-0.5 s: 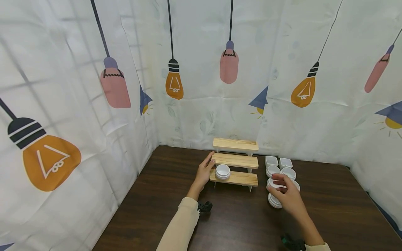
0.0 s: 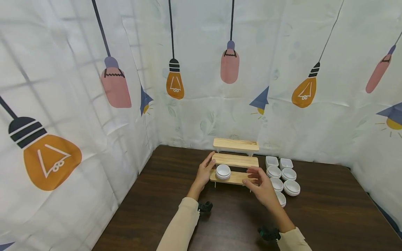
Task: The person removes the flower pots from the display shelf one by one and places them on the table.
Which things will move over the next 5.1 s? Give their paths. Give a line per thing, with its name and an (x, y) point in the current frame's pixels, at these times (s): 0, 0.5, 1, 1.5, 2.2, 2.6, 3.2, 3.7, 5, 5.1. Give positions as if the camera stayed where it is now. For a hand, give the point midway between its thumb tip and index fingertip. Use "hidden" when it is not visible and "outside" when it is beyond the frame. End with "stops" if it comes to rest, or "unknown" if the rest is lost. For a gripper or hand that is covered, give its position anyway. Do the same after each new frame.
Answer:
round white ceramic flower pot: (223, 172) (223, 172) (223, 172) (223, 172) (225, 173) (226, 173) (229, 175) (232, 176) (258, 181) (261, 182)
right hand: (240, 175) (222, 173) (218, 172) (218, 173) (219, 174) (220, 174) (223, 177) (227, 178) (253, 184) (256, 184)

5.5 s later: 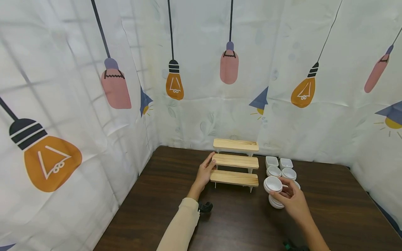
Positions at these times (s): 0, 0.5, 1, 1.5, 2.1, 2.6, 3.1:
round white ceramic flower pot: (273, 185) (287, 191) (295, 196) (297, 201) stops
right hand: (270, 186) (284, 193) (292, 198) (294, 202) stops

